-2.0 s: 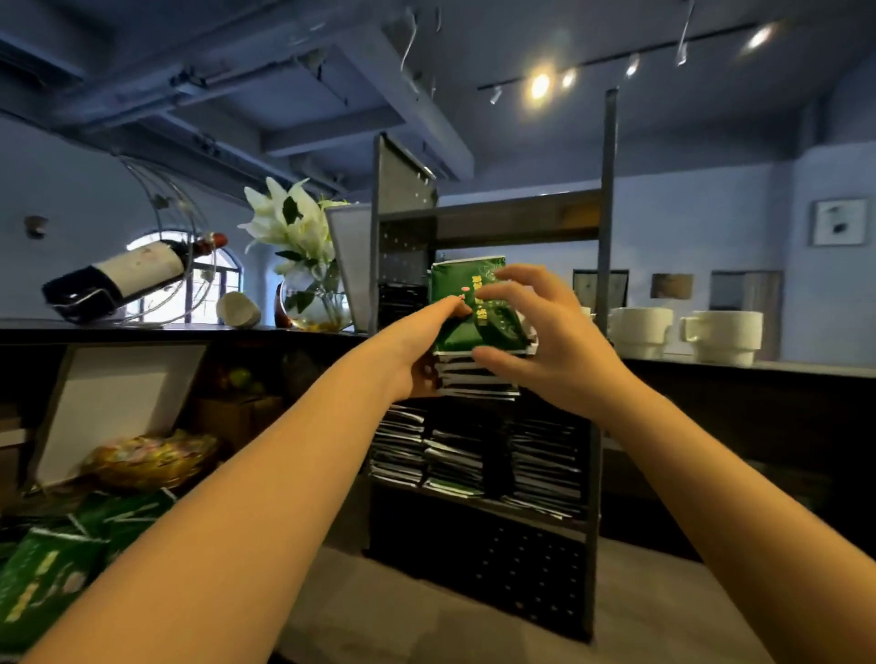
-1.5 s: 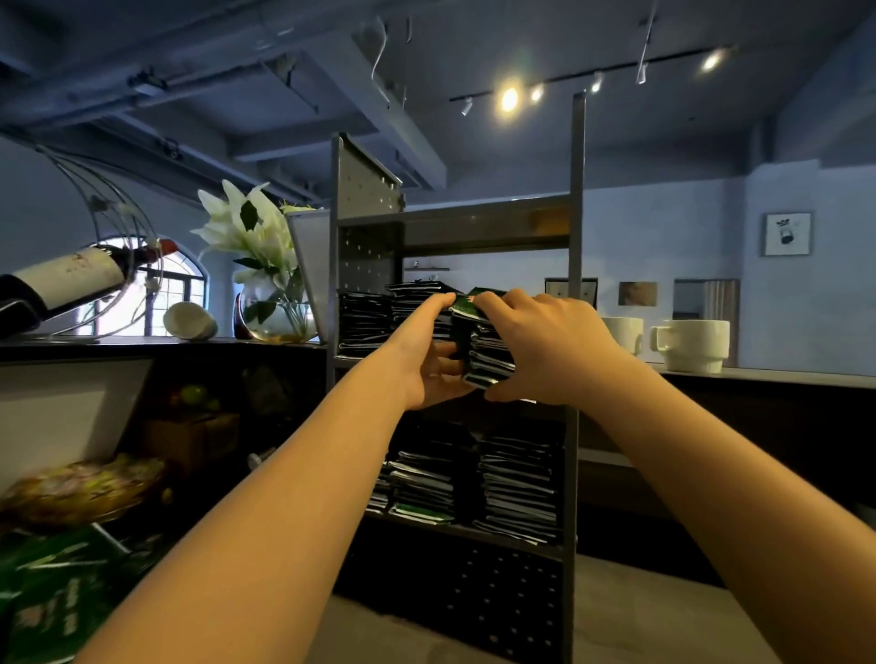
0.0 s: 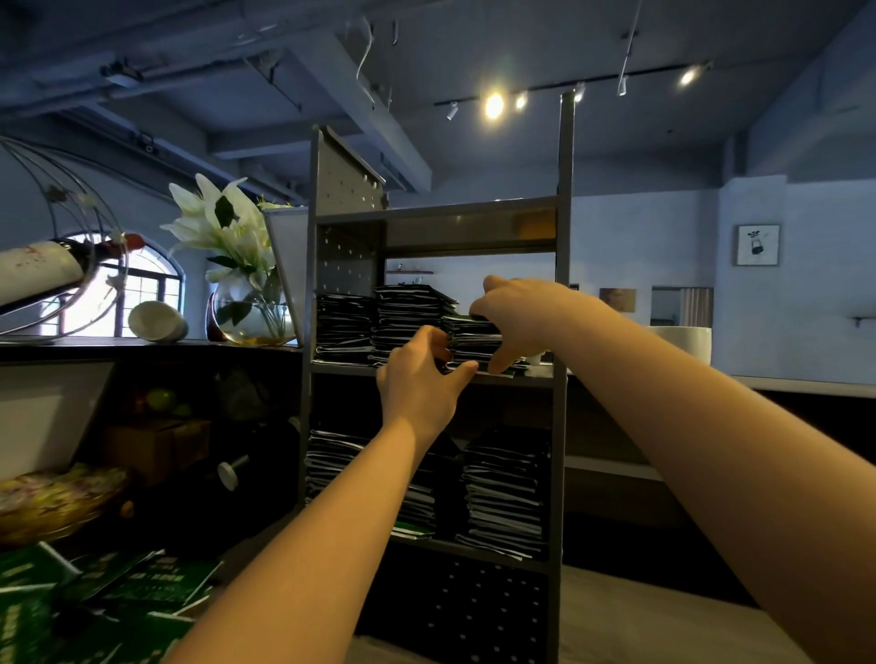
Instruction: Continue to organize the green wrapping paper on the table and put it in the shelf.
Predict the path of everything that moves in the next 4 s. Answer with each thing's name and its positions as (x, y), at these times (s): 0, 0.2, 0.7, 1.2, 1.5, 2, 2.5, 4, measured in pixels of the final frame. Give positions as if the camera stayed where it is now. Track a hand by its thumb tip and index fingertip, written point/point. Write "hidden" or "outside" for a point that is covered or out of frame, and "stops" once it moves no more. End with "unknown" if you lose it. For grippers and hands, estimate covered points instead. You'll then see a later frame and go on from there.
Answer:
stack of green packets: (479, 342) (479, 340) (403, 365) (403, 365) hidden hidden hidden hidden
green packet: hidden hidden outside outside outside outside (107, 647) hidden
green packet: hidden hidden hidden (95, 614) (95, 614) (95, 614) hidden (119, 606)
left hand: (474, 355)/(448, 339) (468, 350)/(442, 336) (389, 374)/(379, 358) (70, 567)/(68, 550) outside outside/(39, 661) outside outside
right hand: (486, 369)/(468, 309) (485, 367)/(465, 305) (387, 363)/(378, 324) (142, 546)/(141, 512) outside/(100, 646) outside/(163, 596) (144, 605)/(132, 575) (122, 650)/(156, 592)

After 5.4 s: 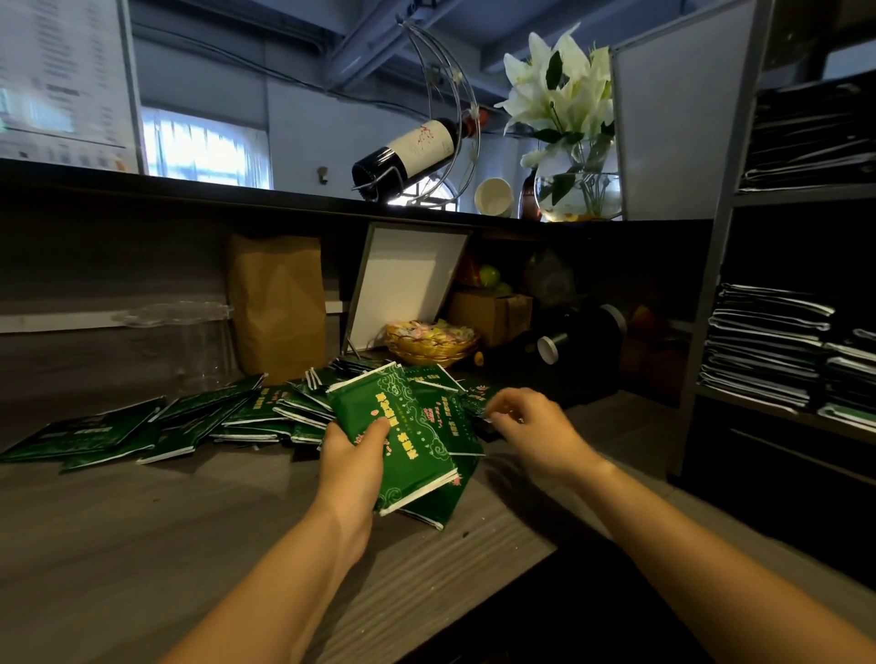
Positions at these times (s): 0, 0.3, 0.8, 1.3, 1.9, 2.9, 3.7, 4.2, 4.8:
stack of green packets: (393, 435) (387, 438) (384, 438) (386, 439) (386, 439) (370, 422) (378, 437) (399, 432) (339, 406)
green packet: (490, 408) (516, 418) (523, 421) (508, 381) (422, 447) hidden hidden hidden hidden
green packet: (443, 496) (443, 496) (443, 496) (443, 496) hidden (466, 500) (430, 419) (423, 429) hidden
left hand: (384, 418)/(380, 410) (380, 418)/(375, 409) (375, 417)/(371, 408) (369, 417)/(370, 412) (382, 413)/(373, 410) (356, 396)/(361, 395) (366, 403)/(375, 406) (387, 398)/(381, 395) (321, 384)/(303, 379)
right hand: (494, 413)/(489, 408) (516, 434)/(521, 425) (525, 438)/(557, 387) (533, 387)/(513, 375) (417, 438)/(410, 389) (472, 487)/(465, 454) (438, 419)/(443, 356) (413, 422)/(416, 361) (453, 421)/(465, 403)

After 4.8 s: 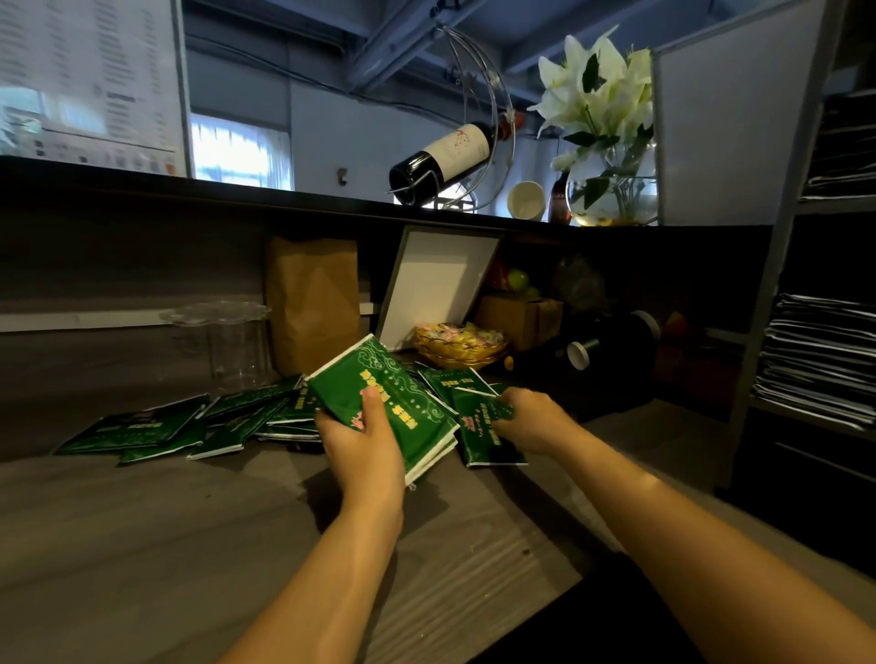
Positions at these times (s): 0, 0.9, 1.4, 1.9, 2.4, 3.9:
stack of green packets: (383, 408) (381, 410) (384, 411) (406, 414) (430, 426) (301, 426)
green packet: (486, 429) (488, 445) (484, 448) (503, 384) (452, 426) hidden
green packet: hidden (427, 480) (427, 480) (427, 480) (427, 480) (440, 460)
left hand: (368, 386)/(348, 381) (368, 389)/(349, 386) (372, 388)/(353, 388) (398, 398)/(382, 388) (421, 388)/(406, 389) (284, 390)/(276, 392)
right hand: (490, 426)/(501, 408) (493, 454)/(497, 405) (483, 457)/(485, 400) (522, 381)/(518, 338) (454, 416)/(448, 358) (429, 452)/(415, 418)

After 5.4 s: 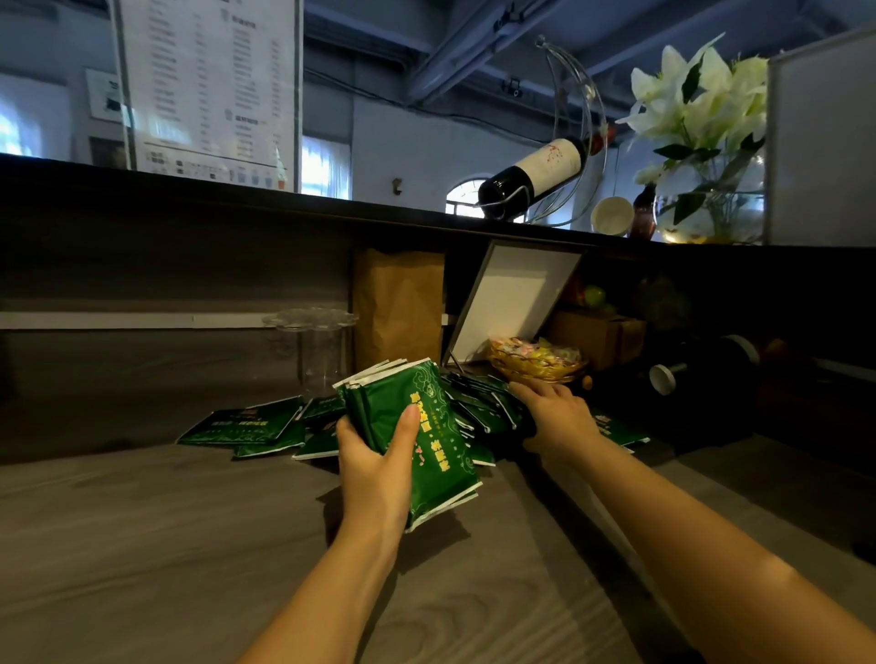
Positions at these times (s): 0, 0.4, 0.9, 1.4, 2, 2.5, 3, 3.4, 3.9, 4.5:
stack of green packets: (411, 441) (405, 442) (388, 447) (386, 445) (386, 446) (405, 457) (424, 472) (434, 466) (443, 477) (443, 474)
green packet: (517, 422) (518, 442) (524, 501) (546, 496) (535, 519) (510, 454) (445, 492) hidden hidden hidden
green packet: (616, 431) (616, 431) (616, 431) (616, 431) (616, 431) (616, 431) (616, 431) (616, 431) (589, 430) (583, 433)
left hand: (411, 405)/(381, 394) (408, 405)/(380, 401) (393, 406)/(358, 410) (386, 405)/(357, 405) (388, 405)/(357, 405) (415, 418)/(359, 402) (428, 432)/(392, 408) (445, 444)/(415, 401) (461, 455)/(422, 409) (479, 447)/(430, 406)
right hand: (523, 436)/(510, 381) (520, 452)/(504, 419) (546, 472)/(501, 450) (537, 482)/(523, 458) (520, 501)/(502, 469) (513, 439)/(495, 420) (440, 460)/(440, 433) (440, 466)/(441, 437) (564, 432)/(569, 405) (598, 441)/(598, 425)

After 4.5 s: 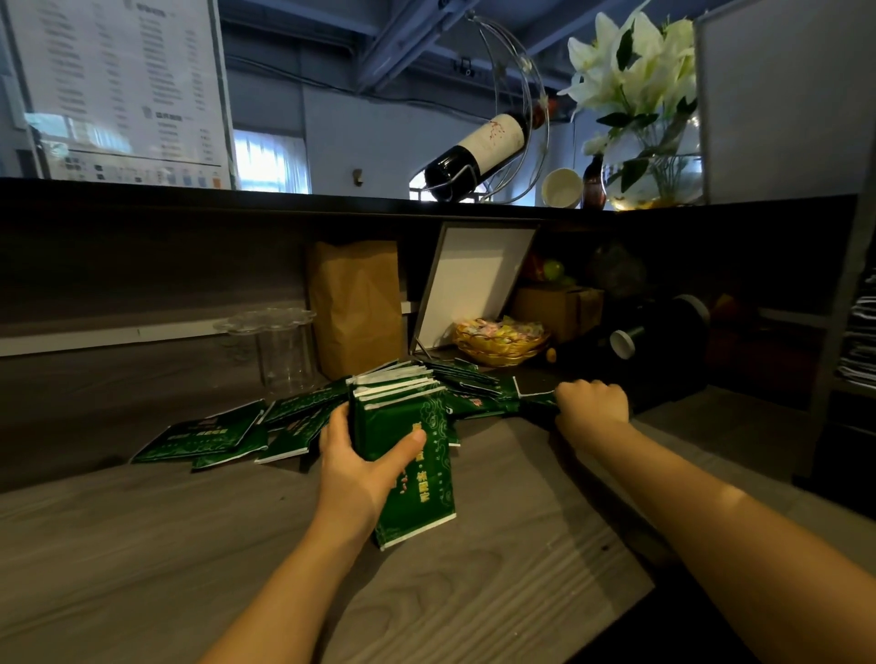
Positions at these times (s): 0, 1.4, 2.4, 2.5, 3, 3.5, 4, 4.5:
stack of green packets: (404, 459) (411, 462) (402, 464) (401, 466) (374, 457) (343, 432) (463, 418) (650, 352)
green packet: (542, 403) (419, 474) hidden hidden hidden hidden hidden hidden
left hand: (436, 427)/(386, 393) (439, 446)/(376, 390) (419, 447)/(393, 396) (418, 454)/(395, 402) (382, 434)/(365, 398) (348, 404)/(338, 390) (472, 376)/(461, 388) (664, 293)/(673, 316)
right hand: (561, 409)/(560, 394) (441, 462)/(432, 416) (407, 392)/(418, 382) (404, 387)/(423, 376) (377, 400)/(381, 382) (388, 428)/(397, 372) (457, 434)/(445, 378) (659, 344)/(620, 311)

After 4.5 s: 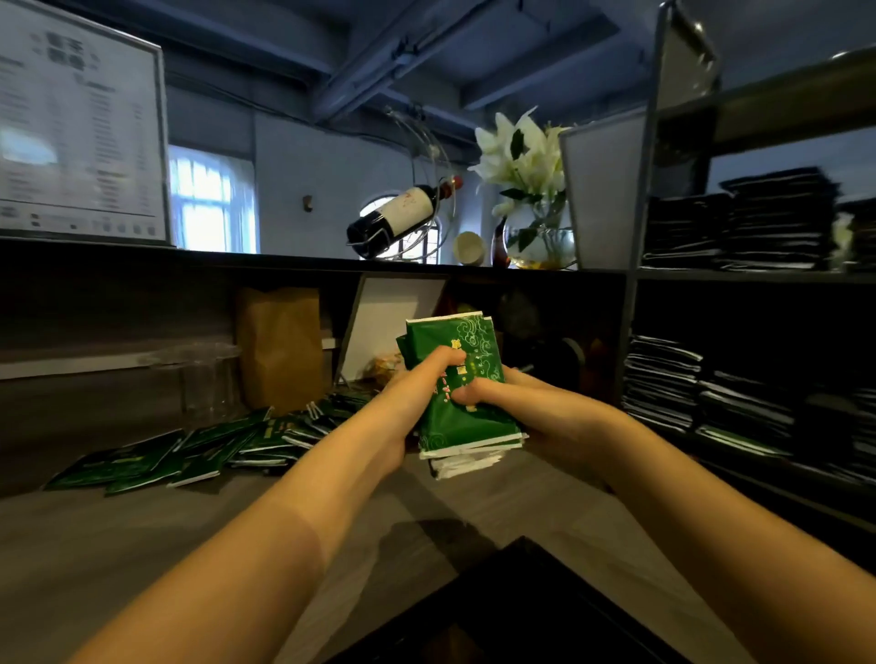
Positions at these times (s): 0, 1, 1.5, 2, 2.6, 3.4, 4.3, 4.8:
stack of green packets: (460, 392) (717, 188) outside (718, 33) (701, 49) (715, 31) (704, 56) hidden
left hand: (470, 352)/(480, 367) (660, 131)/(694, 189) (721, 8)/(705, 17) (699, 63)/(682, 51) (672, 91)/(655, 87) (638, 103)/(628, 95) (348, 380)/(345, 350) (291, 405)/(274, 388)
right hand: (455, 387)/(445, 363) (719, 233)/(724, 129) (749, 55)/outside (706, 89)/outside (694, 69)/(698, 5) (672, 90)/(670, 35) (399, 383)/(396, 354) (354, 381)/(364, 375)

